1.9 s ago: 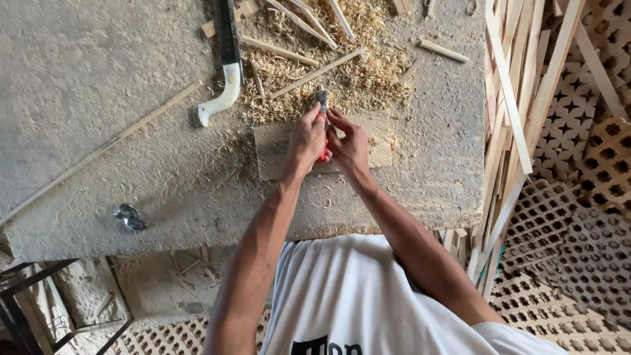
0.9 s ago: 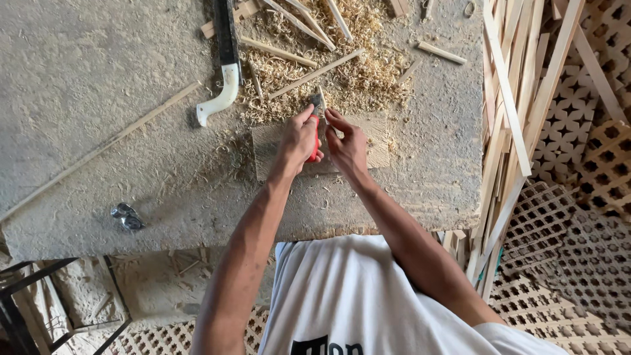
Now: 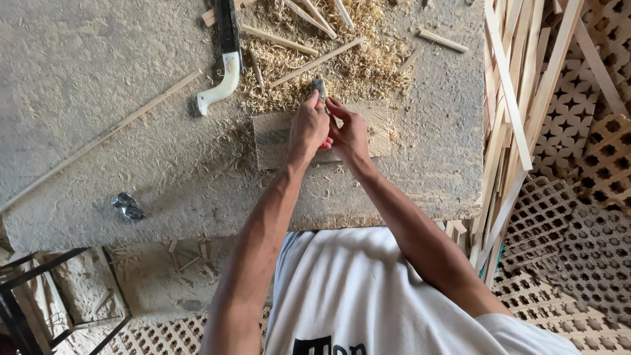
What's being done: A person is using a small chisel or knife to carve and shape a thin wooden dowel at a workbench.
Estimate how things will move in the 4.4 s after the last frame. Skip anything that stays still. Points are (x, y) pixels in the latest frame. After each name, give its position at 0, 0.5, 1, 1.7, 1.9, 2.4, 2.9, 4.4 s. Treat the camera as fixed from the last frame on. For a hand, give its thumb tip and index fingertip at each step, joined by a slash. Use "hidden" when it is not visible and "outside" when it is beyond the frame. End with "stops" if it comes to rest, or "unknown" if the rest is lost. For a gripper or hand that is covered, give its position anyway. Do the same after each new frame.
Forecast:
red-handled chisel: (322, 114) (322, 114) (317, 113) (287, 164) (293, 176) (309, 139) (295, 130) (322, 109)
thin pale wooden dowel: (330, 116) (333, 118) (332, 119) (332, 111) (334, 115) (325, 101) (330, 100) (335, 104)
left hand: (320, 107)/(318, 96) (321, 109)/(320, 97) (314, 105)/(310, 94) (292, 171)/(277, 149) (303, 190)/(285, 162) (325, 164)/(299, 130) (304, 145)/(291, 122) (331, 101)/(324, 92)
right hand: (326, 119)/(322, 101) (324, 117)/(322, 101) (326, 122)/(320, 106) (349, 132)/(350, 111) (354, 160)/(363, 132) (337, 131)/(342, 98) (327, 114)/(323, 91) (337, 100)/(328, 90)

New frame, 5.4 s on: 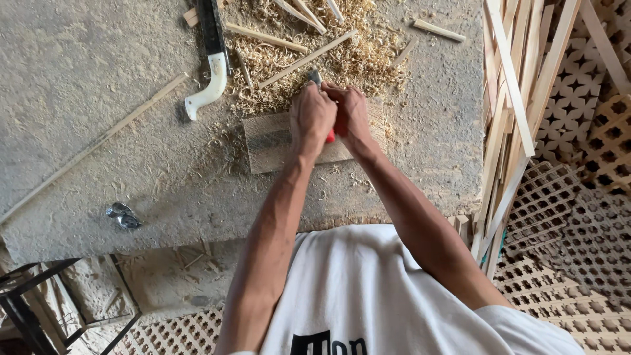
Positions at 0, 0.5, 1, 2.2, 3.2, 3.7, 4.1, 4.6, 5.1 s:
red-handled chisel: (322, 107) (319, 114) (320, 114) (313, 130) (359, 135) (338, 141) (330, 139) stops
thin pale wooden dowel: (329, 106) (328, 106) (328, 107) (330, 97) (318, 122) (316, 118) stops
left hand: (327, 98)/(323, 95) (326, 107)/(318, 95) (326, 107)/(316, 94) (314, 130)/(307, 117) (330, 133)/(325, 125) (318, 126)/(316, 120) (321, 128)/(313, 111) stops
right hand: (322, 100)/(319, 94) (324, 102)/(319, 90) (323, 103)/(320, 90) (333, 101)/(335, 80) (350, 126)/(363, 85) (331, 128)/(332, 102) (324, 120)/(321, 99) (321, 115)/(315, 99) (321, 118)/(312, 98)

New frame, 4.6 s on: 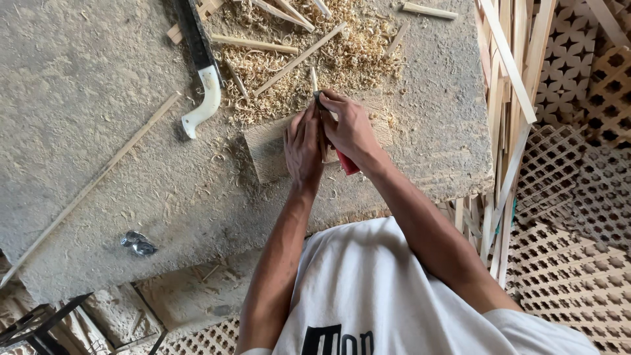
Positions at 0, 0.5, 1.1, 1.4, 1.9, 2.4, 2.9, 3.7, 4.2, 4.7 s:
red-handled chisel: (335, 133) (338, 134) (340, 132) (354, 133) (357, 133) (356, 125) (345, 127) (336, 126) stops
thin pale wooden dowel: (319, 114) (320, 115) (319, 116) (323, 108) (322, 109) (302, 102) (315, 112) stops
left hand: (325, 123)/(318, 115) (321, 124)/(315, 114) (322, 123)/(319, 110) (311, 134)/(307, 114) (336, 123)/(316, 102) (312, 105)/(316, 111) (314, 107)/(324, 113) (315, 103)/(321, 123) (315, 106)/(321, 124) (315, 101)/(322, 125)
right hand: (324, 114)/(316, 98) (326, 117)/(314, 97) (335, 142)/(336, 101) (349, 147)/(350, 110) (352, 146)/(357, 111) (359, 141)/(350, 109) (345, 138)/(338, 109) (335, 138)/(329, 111) (340, 140)/(331, 116) (335, 140)/(326, 112)

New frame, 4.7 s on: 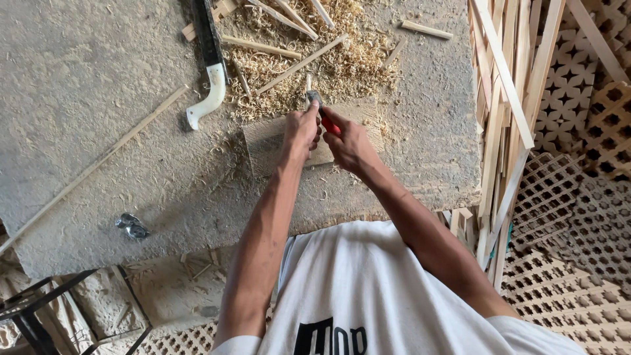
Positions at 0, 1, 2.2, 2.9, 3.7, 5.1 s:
right hand: (323, 137)/(319, 111) (338, 136)/(331, 115) (338, 142)/(328, 138) (340, 147)/(329, 142) (339, 144)/(330, 140) (338, 166)/(328, 156)

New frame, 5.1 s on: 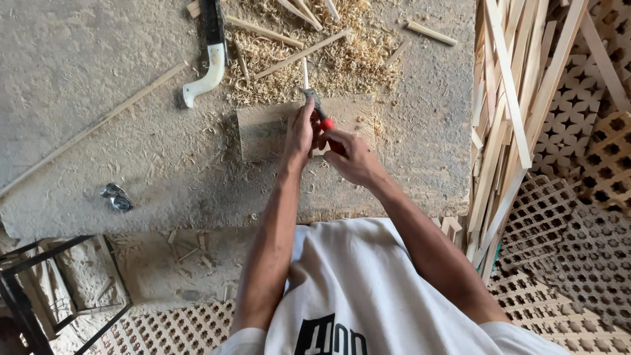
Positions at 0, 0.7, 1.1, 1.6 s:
left hand: (311, 92)/(317, 117) (312, 103)/(318, 129) (315, 105)/(319, 127) (319, 104)/(322, 131)

